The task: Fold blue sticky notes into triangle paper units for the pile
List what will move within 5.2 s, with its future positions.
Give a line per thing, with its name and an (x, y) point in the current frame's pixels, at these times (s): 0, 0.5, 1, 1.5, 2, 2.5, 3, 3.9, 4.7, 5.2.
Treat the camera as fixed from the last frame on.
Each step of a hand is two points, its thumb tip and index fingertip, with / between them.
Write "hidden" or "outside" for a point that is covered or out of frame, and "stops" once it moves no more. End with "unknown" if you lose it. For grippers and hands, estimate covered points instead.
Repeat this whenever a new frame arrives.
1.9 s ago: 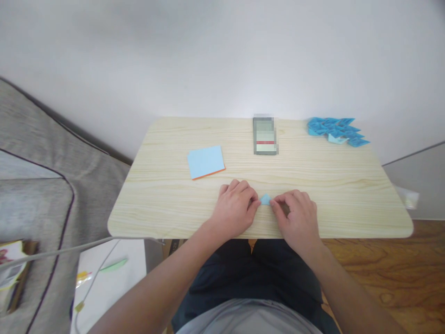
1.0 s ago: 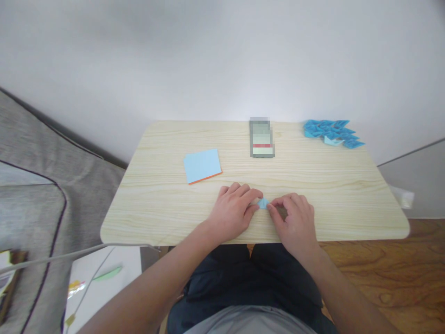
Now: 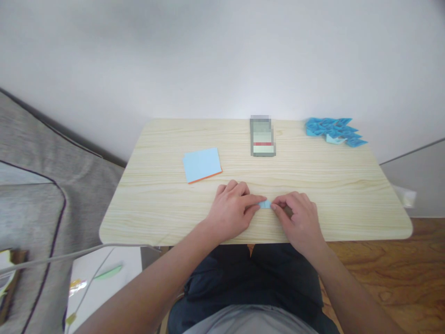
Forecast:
light blue folded paper boat: (265, 204) (264, 202) (263, 203) (279, 101) (272, 40) (278, 49) (288, 47) (276, 52) (277, 69) (276, 79)
left hand: (259, 205)/(266, 199) (258, 206)/(266, 198) (258, 204)/(263, 201) (277, 88)/(276, 89) (269, 20)/(268, 22) (278, 20)/(277, 27) (290, 28)/(284, 31) (285, 49)/(280, 58) (272, 72)/(278, 73) (270, 82)/(281, 82)
right hand: (275, 205)/(275, 205) (270, 205)/(275, 204) (271, 205)/(272, 204) (288, 105)/(288, 94) (280, 52)/(282, 33) (282, 62)/(284, 51) (290, 46)/(291, 42) (288, 53)/(281, 54) (285, 71)/(283, 70) (284, 81)/(279, 78)

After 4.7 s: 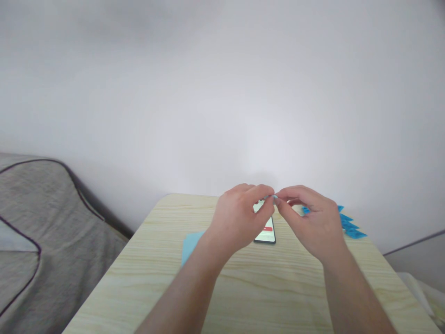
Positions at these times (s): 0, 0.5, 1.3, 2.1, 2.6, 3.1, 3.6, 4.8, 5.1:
left hand: (271, 200)/(275, 198) (270, 204)/(278, 202) (270, 192)/(277, 192) (271, 195)/(279, 193) (272, 195)/(275, 198) (272, 195)/(277, 198) (268, 197)/(273, 200) (267, 199)/(267, 205) (268, 200)/(266, 210)
right hand: (280, 201)/(278, 199) (280, 203)/(277, 201) (288, 195)/(285, 190) (279, 197)/(279, 190) (281, 194)/(280, 190) (278, 195)/(275, 193) (274, 195)/(273, 199) (272, 197)/(274, 204) (274, 197)/(273, 204)

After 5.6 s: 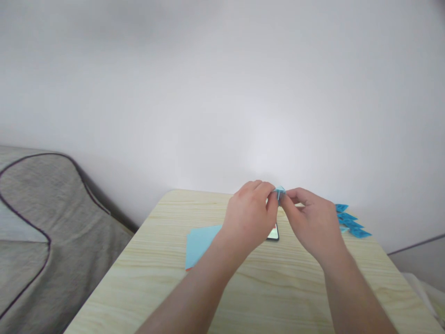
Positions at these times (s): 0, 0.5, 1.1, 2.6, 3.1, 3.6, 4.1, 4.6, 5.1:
light blue folded paper boat: (280, 194) (284, 188) (288, 186) (292, 199) (291, 201) (289, 200) (289, 200) (295, 201) (293, 204)
left hand: (274, 195)/(276, 199) (274, 193)/(276, 198) (276, 194)/(281, 192) (290, 203)/(282, 202) (290, 203)/(278, 196) (286, 202)/(284, 200) (288, 204)/(284, 212) (288, 205)/(285, 213) (288, 208)/(280, 217)
right hand: (282, 195)/(280, 203) (283, 192)/(288, 207) (284, 189)/(284, 204) (296, 200)/(301, 201) (295, 203)/(300, 193) (290, 205)/(292, 214) (290, 205)/(291, 211) (289, 205)/(291, 211) (289, 210)/(294, 220)

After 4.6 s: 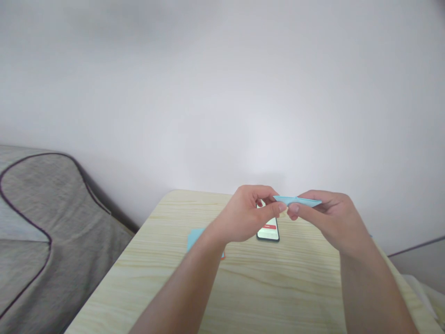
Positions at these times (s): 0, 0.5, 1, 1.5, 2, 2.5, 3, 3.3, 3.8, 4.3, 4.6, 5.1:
light blue folded paper boat: (295, 201) (293, 205) (288, 206) (294, 202) (315, 239) (317, 266) (320, 270) (324, 261) (326, 225) stops
light blue sticky note: (195, 238) (195, 238) (195, 238) (195, 238) (195, 238) (195, 238) (195, 238) (195, 238) (195, 238) (195, 238) (195, 238) (209, 243)
left hand: (287, 206)/(284, 214) (288, 209)/(280, 218) (281, 206)/(276, 217) (284, 199)/(283, 211) (317, 247)/(320, 236) (310, 266)/(310, 268) (309, 272)/(312, 274) (308, 275)/(318, 261) (241, 260)/(246, 251) (208, 262)/(209, 246) (210, 261)/(210, 247) (208, 262)/(208, 249)
right hand: (289, 206)/(290, 212) (288, 211)/(293, 221) (301, 202)/(293, 212) (306, 198)/(295, 197) (325, 235)/(324, 235) (328, 267)/(318, 263) (320, 272)/(312, 269) (324, 260)/(319, 259) (327, 225)/(322, 224) (329, 222)/(325, 220) (274, 245)/(269, 244) (225, 235)/(223, 227)

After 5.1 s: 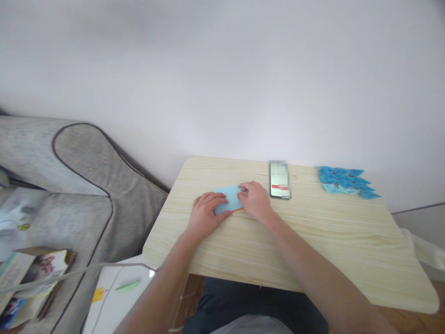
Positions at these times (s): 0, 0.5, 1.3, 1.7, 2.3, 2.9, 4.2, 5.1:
light blue sticky note: (229, 199) (229, 197) (250, 205) (278, 231) (285, 233) (282, 229) (280, 226) (279, 227)
left hand: (230, 211)/(229, 202) (229, 212)/(228, 203) (230, 209)/(232, 204) (275, 248)/(280, 249) (275, 242)/(278, 238) (273, 238)/(276, 235) (271, 234)/(274, 230) (270, 236)/(274, 231)
right hand: (241, 193)/(240, 187) (239, 190)/(236, 185) (262, 206)/(262, 203) (292, 251)/(287, 240) (297, 239)/(296, 236) (291, 232)/(295, 234) stops

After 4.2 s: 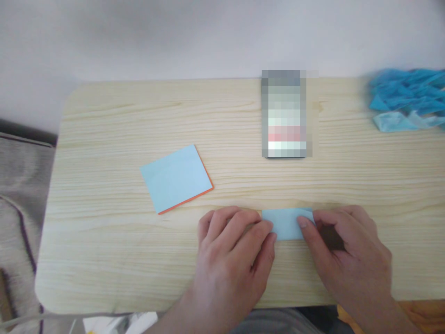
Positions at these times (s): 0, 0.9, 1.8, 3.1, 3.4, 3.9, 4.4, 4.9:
light blue sticky note: (288, 224) (286, 224) (289, 224) (296, 230) (295, 230) (300, 231) (310, 268) (296, 254)
left hand: (269, 237)/(276, 231) (267, 238)/(275, 230) (273, 238)/(285, 220) (277, 248)/(288, 227) (283, 261)/(288, 235) (288, 261)/(289, 249) (298, 260)/(289, 242) (275, 258)/(297, 243)
right hand: (303, 221)/(311, 221) (302, 221)/(309, 220) (302, 220)/(310, 221) (325, 241)/(336, 216) (328, 233)/(318, 223) (312, 246)/(303, 240) (346, 274)/(337, 236) (319, 267)/(305, 265)

